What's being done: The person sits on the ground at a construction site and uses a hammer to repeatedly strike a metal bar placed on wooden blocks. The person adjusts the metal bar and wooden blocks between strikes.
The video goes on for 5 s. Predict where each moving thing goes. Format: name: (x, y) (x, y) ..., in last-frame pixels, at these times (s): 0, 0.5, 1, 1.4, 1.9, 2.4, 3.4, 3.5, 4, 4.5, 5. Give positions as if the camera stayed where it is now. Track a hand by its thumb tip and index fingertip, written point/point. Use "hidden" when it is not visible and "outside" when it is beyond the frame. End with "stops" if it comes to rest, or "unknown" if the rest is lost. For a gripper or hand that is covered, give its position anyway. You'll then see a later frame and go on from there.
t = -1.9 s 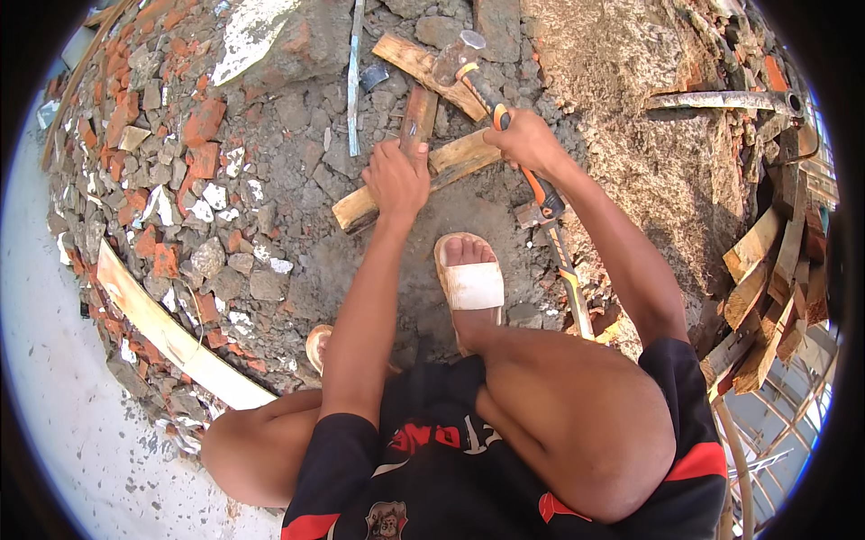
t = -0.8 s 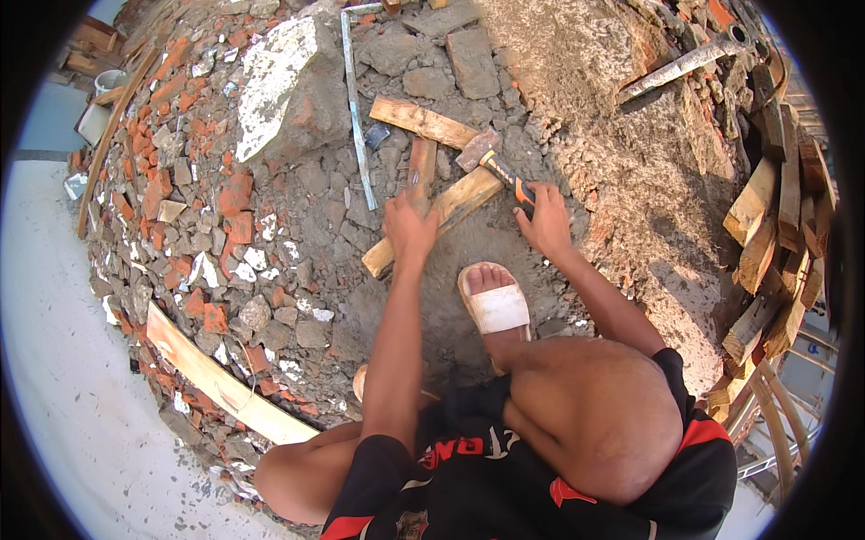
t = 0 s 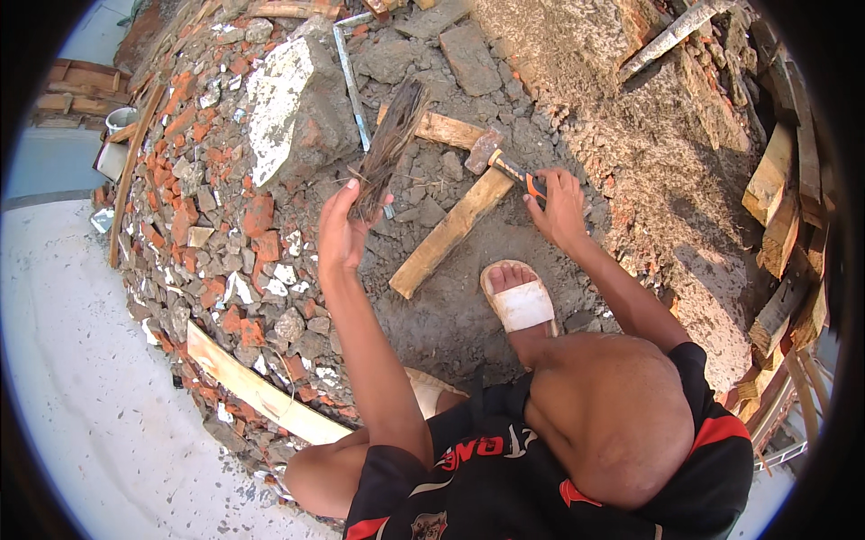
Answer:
short dark weathered wood piece: (388, 148) (457, 133) (491, 136) (494, 127) (478, 166) hidden hidden hidden hidden hidden hidden
left hand: (354, 180)/(372, 176) (412, 184)/(415, 151) (478, 216)/(444, 151) (502, 194)/(455, 146) (378, 160)/(396, 146) (442, 168)/(447, 159) (435, 214)/(422, 210) (435, 215)/(424, 212) (451, 215)/(441, 218) (453, 223)/(440, 222) (444, 236)/(441, 226)
right hand: (531, 197)/(542, 171) (484, 195)/(472, 199) (505, 179)/(496, 176) (510, 180)/(501, 176) (514, 171)/(506, 192) (685, 4)/outside (510, 202)/(508, 186) (509, 198)/(508, 183) (499, 154)/(505, 149) (451, 62)/(454, 53) (424, 10)/(446, 1)

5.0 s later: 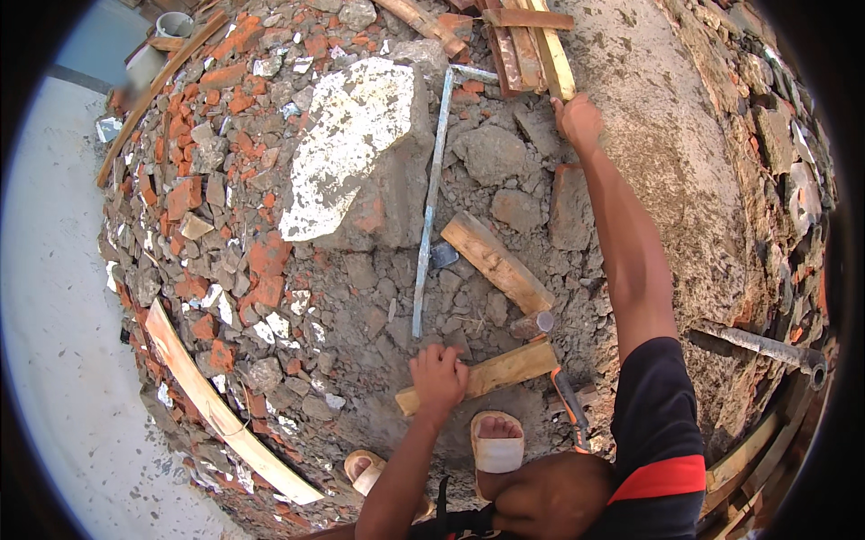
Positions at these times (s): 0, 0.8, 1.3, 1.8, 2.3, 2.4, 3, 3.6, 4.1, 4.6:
long pale plank with a nail: (549, 38) (667, 106) (767, 377) (649, 484) (439, 343) (443, 346) (444, 364) (451, 357) (451, 357) (450, 335)
left hand: (457, 363)/(459, 352) (451, 349)/(449, 337) (463, 341)/(449, 326) (545, 423)/(536, 421) (458, 363)/(424, 342) (461, 362)/(424, 345) (374, 398)/(366, 379) (383, 432)/(379, 418) (397, 434)/(378, 418) (468, 356)/(431, 334)
right hand: (550, 102)/(576, 104) (697, 143)/(729, 143) unknown

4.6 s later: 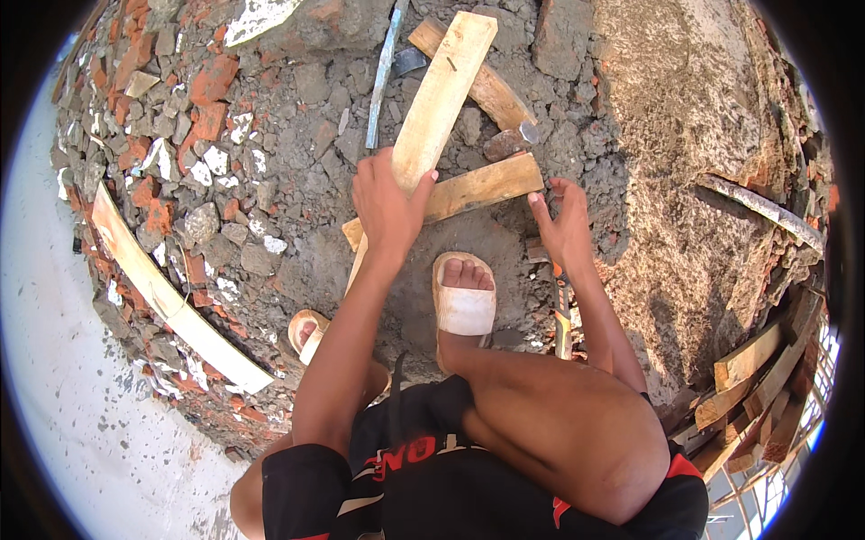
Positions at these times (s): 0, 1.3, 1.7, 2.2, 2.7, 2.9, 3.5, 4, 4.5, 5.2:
club hammer with orange and black handle: (538, 186) (594, 206) (605, 227) (605, 227) (605, 227) (605, 227) (605, 227) (584, 214) (586, 204) (554, 98)
long pale plank with a nail: (412, 162) (426, 177) (369, 158) (392, 156) (346, 141) (278, 115) (406, 144) (424, 141) (446, 133) (428, 159)
shorter tan wooden block: (480, 81) (480, 81) (471, 67) (494, 61) stops
longer tan wooden block: (447, 198) (447, 198) (447, 198) (447, 198) (435, 193) (436, 173) (448, 176) (461, 171) stops
left hand: (433, 179)/(389, 150) (440, 206)/(406, 163) (388, 204)/(338, 167) (411, 192)/(375, 154) (371, 182)/(314, 148) (316, 161)/(259, 140) (432, 169)/(399, 125) (454, 155)/(425, 110) (464, 147)/(435, 105) (467, 144)/(437, 104)
right hand: (530, 199)/(554, 181) (541, 150)/(552, 135) (488, 108)/(498, 70) (514, 93)/(515, 45) (451, 219)/(455, 174) (460, 212)/(473, 170) (495, 194)/(519, 163) (561, 219)/(578, 208) (584, 179)/(572, 191) (563, 95)/(564, 122)

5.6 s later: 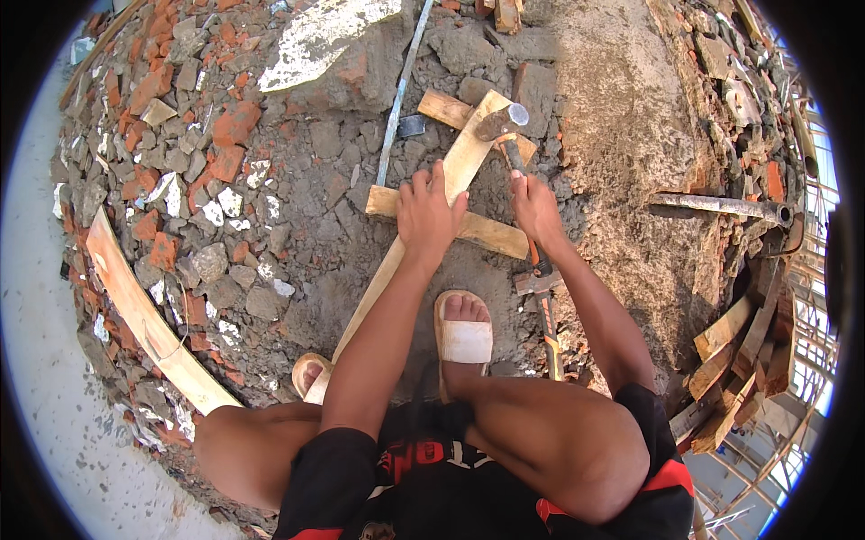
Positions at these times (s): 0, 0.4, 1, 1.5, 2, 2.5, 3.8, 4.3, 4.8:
club hammer with orange and black handle: (518, 173) (513, 176) (530, 226) stops
long pale plank with a nail: (427, 209) (429, 211) (421, 191) (375, 182) (371, 162) (404, 125) (787, 277) stops
left hand: (461, 193)/(435, 159) (463, 197)/(437, 162) (439, 187)/(407, 148) (303, 117)/(337, 88) (300, 140)/(333, 107) (340, 134)/(375, 78) (460, 160)/(466, 143) (423, 198)/(421, 181) (412, 182)/(407, 177)
right hand: (517, 166)/(517, 183) (512, 177)/(511, 195) (533, 212)/(540, 208) (433, 312)/(432, 265) (466, 306)/(473, 247) (477, 302)/(494, 249) (768, 301)/(756, 245) (568, 217)/(563, 198) (504, 88)/(515, 78)

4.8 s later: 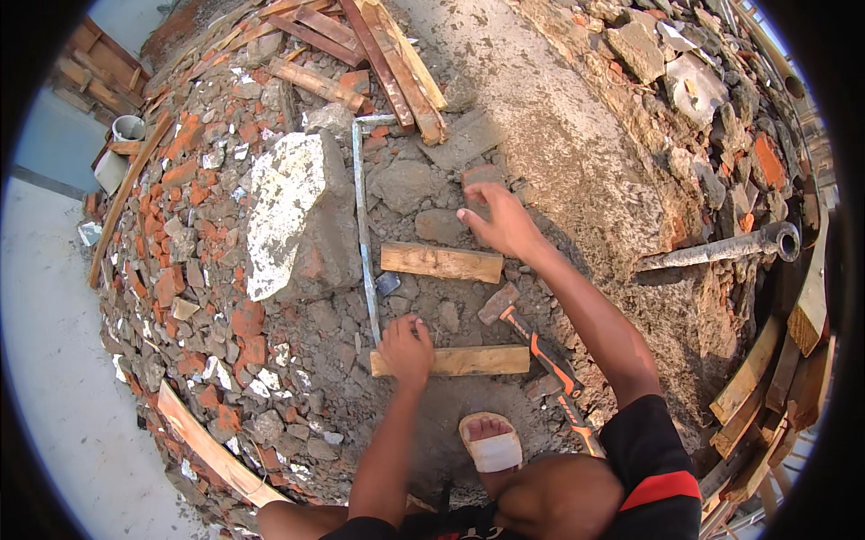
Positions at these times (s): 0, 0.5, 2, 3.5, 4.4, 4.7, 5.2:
club hammer with orange and black handle: (532, 340) (532, 340) (532, 340) (547, 283) (546, 286) (543, 280) (534, 283)
reddish-brown pointed wooden stake: (403, 70) (412, 67) (431, 346) (440, 360) (435, 368) (431, 361) (420, 366)
left hand: (420, 323)/(415, 319) (428, 327)/(424, 324) (438, 353)/(404, 321) (452, 347)/(428, 326) (456, 348)/(432, 331) (453, 339)/(426, 323) (447, 340)/(426, 317)
right hand: (466, 215)/(477, 192) (424, 124)/(437, 119) (522, 359)/(542, 329) (541, 265)/(540, 290) (537, 269)/(545, 296) (534, 265)/(547, 289) (532, 267)/(539, 293)

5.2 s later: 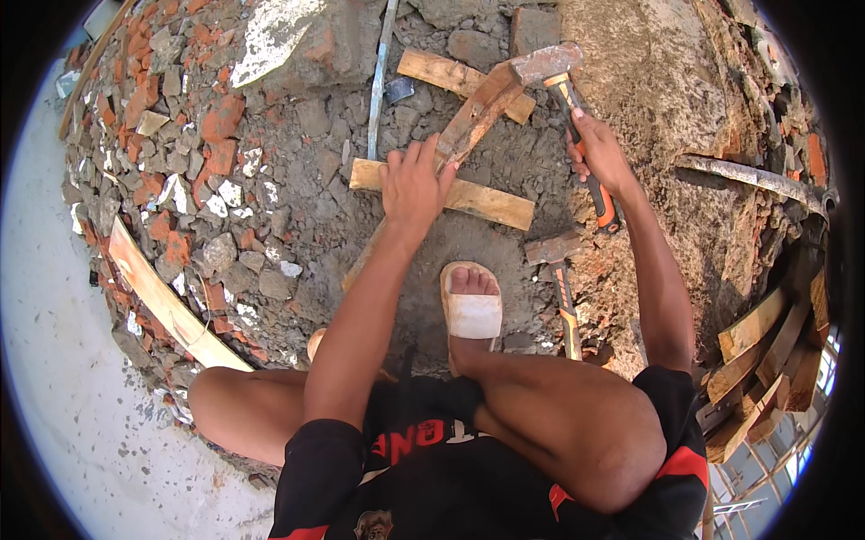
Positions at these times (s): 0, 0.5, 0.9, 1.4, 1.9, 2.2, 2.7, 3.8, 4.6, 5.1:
club hammer with orange and black handle: (576, 124) (549, 151) (548, 158) (546, 156) (558, 151) (536, 173) (535, 161) (569, 190) (569, 190) (556, 191)
reddish-brown pointed wooden stake: (430, 165) (440, 166) (438, 169) (432, 166) (430, 167) (440, 164) (430, 160) (414, 155) (438, 149) (442, 144)
left hand: (451, 168)/(432, 136) (461, 166)/(441, 136) (463, 163)/(442, 136) (461, 160)/(441, 135) (465, 157)/(442, 134) (469, 159)/(443, 134) (462, 158)/(435, 133) (424, 185)/(420, 143) (465, 146)/(424, 120) (445, 178)/(422, 132)
right hand: (573, 112)/(571, 144) (538, 138)/(551, 167) (536, 144)/(549, 174) (535, 145)/(550, 174) (555, 134)/(558, 167) (524, 162)/(539, 189) (526, 146)/(534, 173) (523, 192)/(558, 154) (538, 200)/(565, 174) (539, 181)/(535, 189)

